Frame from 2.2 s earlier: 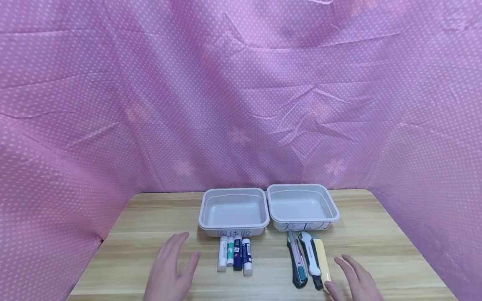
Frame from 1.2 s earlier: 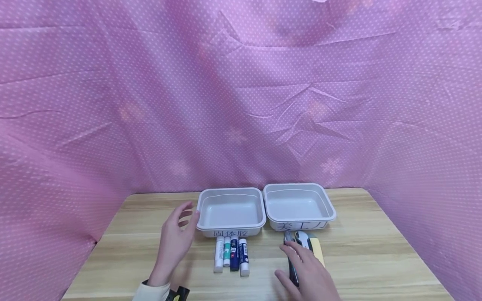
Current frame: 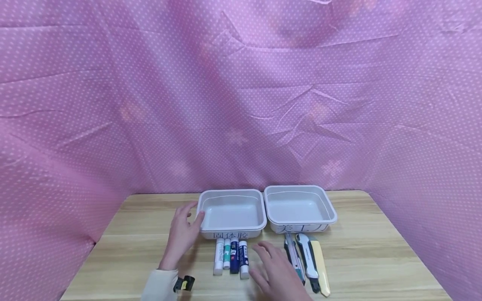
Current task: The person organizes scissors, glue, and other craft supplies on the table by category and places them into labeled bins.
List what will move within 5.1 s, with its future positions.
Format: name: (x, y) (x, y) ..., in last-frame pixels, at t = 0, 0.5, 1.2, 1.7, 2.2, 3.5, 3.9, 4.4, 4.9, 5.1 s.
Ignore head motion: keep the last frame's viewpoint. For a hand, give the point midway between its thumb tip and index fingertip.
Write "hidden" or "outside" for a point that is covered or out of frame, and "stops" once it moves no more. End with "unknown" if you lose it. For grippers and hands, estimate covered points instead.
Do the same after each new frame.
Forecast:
blue and white glue stick: (244, 259) (244, 259) (244, 259) (244, 257) (248, 254) (252, 245) (253, 232) (249, 224) (245, 218) (244, 217)
left hand: (198, 206) (200, 209) (201, 214) stops
right hand: (246, 256) (243, 252) (238, 260) (238, 264) (244, 261) (254, 249) (255, 236) (251, 228) (247, 221) (246, 219)

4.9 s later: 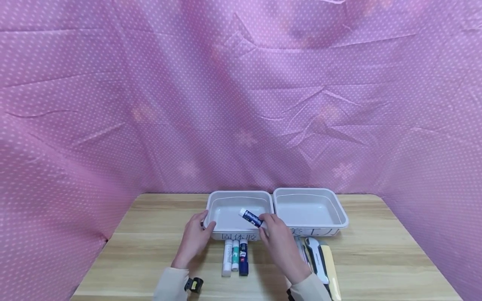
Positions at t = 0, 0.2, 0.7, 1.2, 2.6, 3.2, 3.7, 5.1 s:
blue and white glue stick: (254, 220) (253, 218) (250, 217) (247, 216) (243, 224) (240, 230) stops
right hand: (256, 223) (255, 221) (252, 220) (249, 218) (245, 219) (245, 219) (243, 214) (235, 242)

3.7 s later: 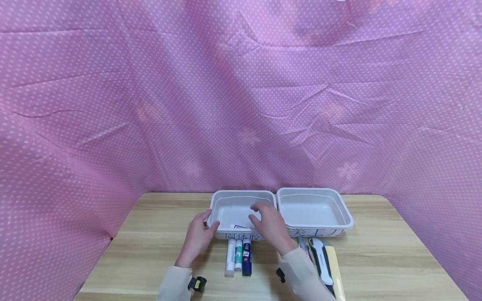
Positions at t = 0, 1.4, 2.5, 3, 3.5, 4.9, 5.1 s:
right hand: (246, 212) (237, 239) (233, 260) (234, 266) (235, 267) (252, 257) (253, 257)

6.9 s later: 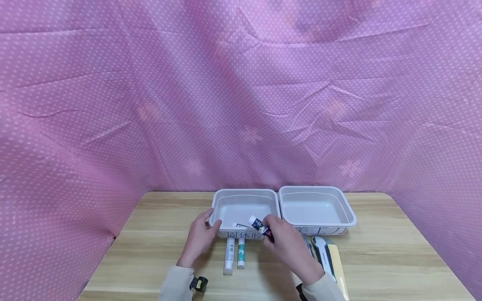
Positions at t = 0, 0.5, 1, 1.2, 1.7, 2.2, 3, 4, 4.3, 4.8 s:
glue stick with dark blue cap: (262, 228) (262, 217) (261, 210) (259, 209) (258, 209) (255, 212) stops
right hand: (261, 231) (260, 220) (259, 213) (258, 212) (255, 211) (253, 214) (251, 213) stops

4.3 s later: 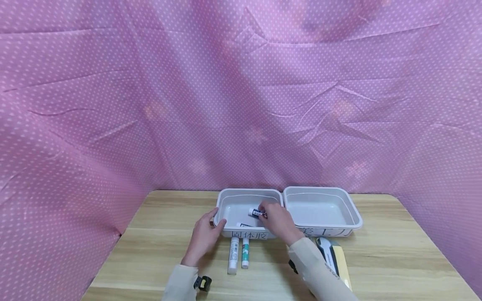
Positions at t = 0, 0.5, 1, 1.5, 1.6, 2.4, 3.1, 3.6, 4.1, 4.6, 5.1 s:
right hand: (255, 213) (254, 211) (251, 214) (243, 220) (241, 222) (233, 237) (230, 246) (231, 252) (231, 255) (235, 257) (240, 260)

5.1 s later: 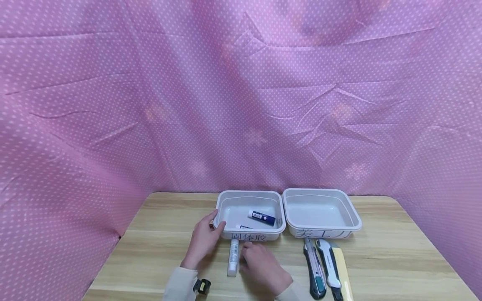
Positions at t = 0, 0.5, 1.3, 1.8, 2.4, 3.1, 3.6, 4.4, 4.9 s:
green and white glue stick: (246, 253) (247, 253) (250, 253) (254, 256) (259, 250) (263, 235) (264, 226) (262, 220) (259, 218)
right hand: (239, 263) (245, 261) (248, 254) (250, 257) (254, 252) (259, 237) (260, 227) (258, 222) (256, 220)

